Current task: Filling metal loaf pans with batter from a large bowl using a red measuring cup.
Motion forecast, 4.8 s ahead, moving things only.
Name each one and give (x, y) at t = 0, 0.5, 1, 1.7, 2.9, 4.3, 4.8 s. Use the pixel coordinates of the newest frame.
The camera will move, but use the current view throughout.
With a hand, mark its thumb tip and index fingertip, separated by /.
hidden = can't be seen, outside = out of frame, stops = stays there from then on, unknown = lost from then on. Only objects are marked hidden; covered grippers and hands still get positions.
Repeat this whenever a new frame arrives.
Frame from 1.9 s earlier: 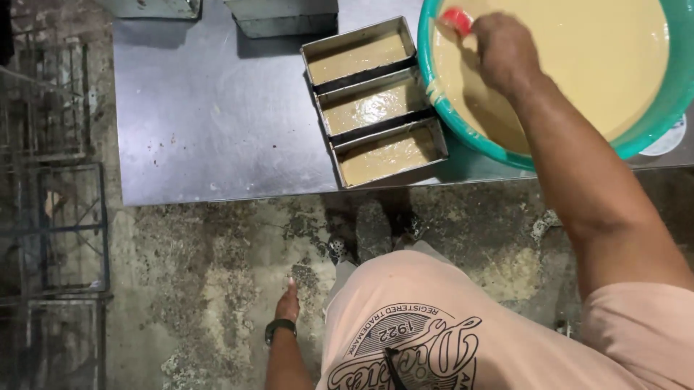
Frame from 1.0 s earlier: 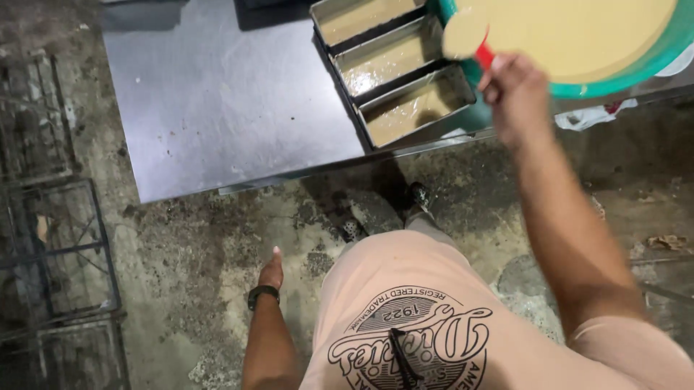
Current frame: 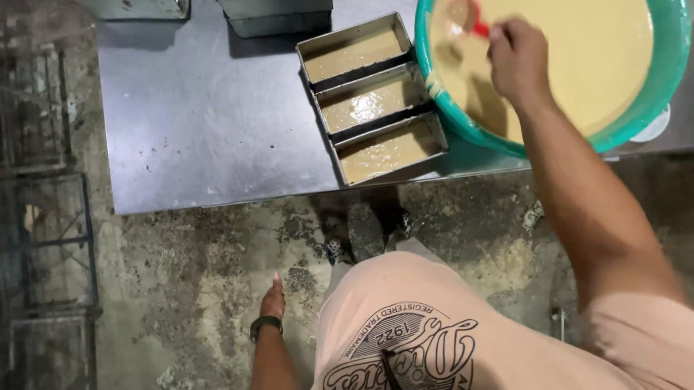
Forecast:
red measuring cup: (461, 16) (454, 43) (463, 81) (436, 121) (456, 69) (541, 78) (581, 55)
left hand: (276, 275)/(283, 290) (284, 276)/(288, 290) (259, 271)/(258, 282) (263, 265)/(264, 274) (255, 271)/(261, 288) (419, 71)/(393, 67) (472, 98)/(406, 104)
right hand: (496, 36)/(492, 40) (492, 54)/(486, 57) (485, 111)/(482, 113) (472, 137)/(466, 140) (484, 95)/(478, 97) (564, 113)/(562, 111) (605, 91)/(602, 87)

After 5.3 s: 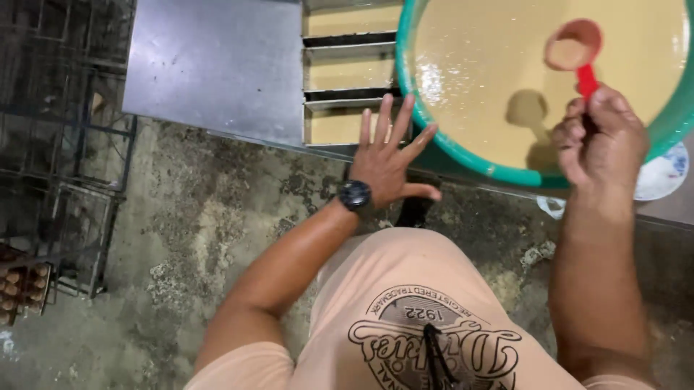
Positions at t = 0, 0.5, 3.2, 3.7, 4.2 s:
red measuring cup: (575, 49) (605, 52) (630, 63) (664, 12) outside
three-section metal loaf pan: (349, 69) (370, 80) outside stops
three-section metal loaf pan: hidden hidden outside outside (291, 117)
left hand: (435, 195)/(425, 121) (330, 93)/(316, 98) (139, 6)/(148, 11) (89, 47)/(99, 52) (248, 143)/(247, 150)
right hand: (597, 95)/(593, 92) (613, 114)/(607, 110) (642, 110)/(627, 117) (682, 53)/(673, 55) (578, 11)/(574, 10)

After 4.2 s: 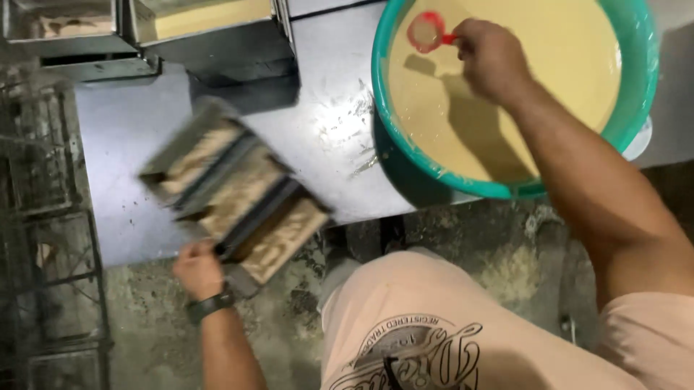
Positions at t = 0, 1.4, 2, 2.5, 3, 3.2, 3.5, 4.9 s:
red measuring cup: (428, 32) (331, 104) (349, 100) (424, 6) (420, 54) (406, 61) (325, 117) (424, 53)
three-section metal loaf pan: (236, 197) (340, 176) (344, 174) (349, 171) (353, 172) (350, 172) (345, 175) (356, 173)
left hand: (203, 242)/(205, 248) (314, 197)/(298, 179) (311, 195)/(297, 176) (310, 195)/(301, 180) (316, 197)/(303, 178) (317, 198)/(301, 176) (316, 199)/(301, 178) (319, 197)/(306, 178)
right hand: (461, 40)/(457, 39) (353, 128)/(351, 123) (372, 118)/(370, 123) (458, 21)/(450, 13) (445, 73)/(440, 78) (424, 88)/(420, 92) (355, 138)/(346, 127) (454, 72)/(450, 76)

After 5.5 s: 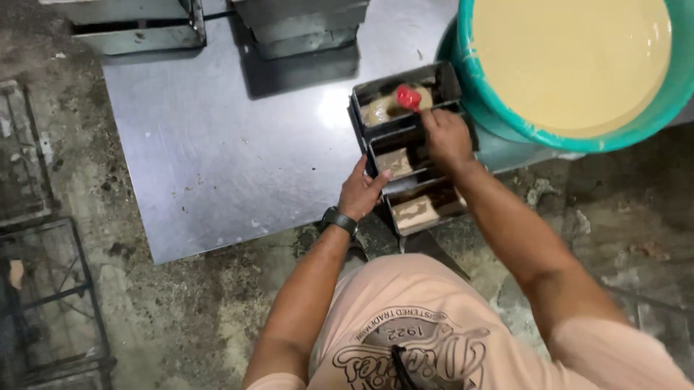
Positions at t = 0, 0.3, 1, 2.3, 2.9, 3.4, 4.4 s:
red measuring cup: (408, 99) (425, 92) (493, 5) (422, 95) outside (497, 29) (424, 78)
three-section metal loaf pan: (414, 149) (414, 155) (414, 152) (418, 151) (422, 137) (427, 140) (418, 138)
right hand: (432, 126)/(429, 116) (444, 109)/(439, 106) (522, 19)/(513, 12) (444, 121)/(437, 103) outside (527, 43)/(520, 47) (448, 96)/(442, 95)

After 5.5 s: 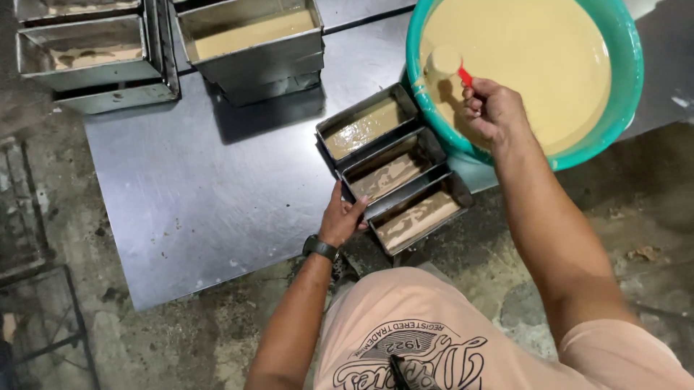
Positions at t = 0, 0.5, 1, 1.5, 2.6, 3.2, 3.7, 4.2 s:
red measuring cup: (448, 62) (371, 120) (393, 97) (448, 40) (376, 125) (434, 48) (447, 61) (452, 48)
three-section metal loaf pan: (394, 170) (394, 164) (387, 168) (396, 170) (398, 169) (392, 165) (396, 165) (404, 161)
right hand: (476, 81)/(473, 85) (400, 150)/(390, 131) (422, 115)/(414, 117) (468, 48)/(468, 48) (405, 152)/(396, 133) (466, 70)/(459, 80) (476, 65)/(468, 68) (479, 74)/(472, 75)

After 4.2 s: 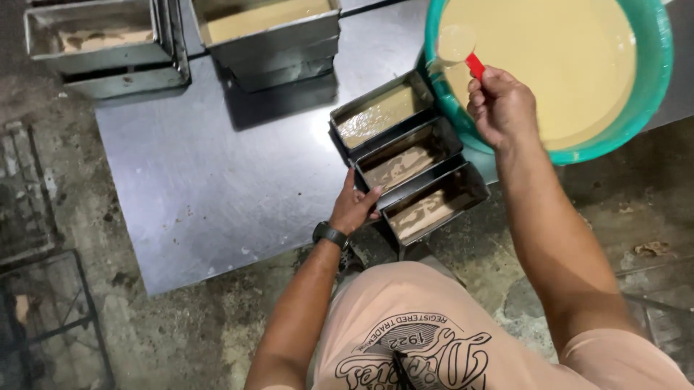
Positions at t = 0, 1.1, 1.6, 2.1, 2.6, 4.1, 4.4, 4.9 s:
red measuring cup: (459, 46) (511, 46) (496, 40) (481, 34) (468, 29) (418, 45) (422, 47) (358, 124)
three-section metal loaf pan: (408, 159) (389, 163) (378, 146) (394, 159) (344, 175) (336, 142) stops
left hand: (378, 189)/(347, 169) (360, 187)/(336, 165) (345, 168)/(329, 164) (345, 176)/(340, 177) (305, 200)/(291, 191) (285, 191)/(279, 182) (285, 257)/(290, 275) (290, 290)/(284, 291)
right hand: (486, 72)/(479, 74) (538, 90)/(526, 90) unknown

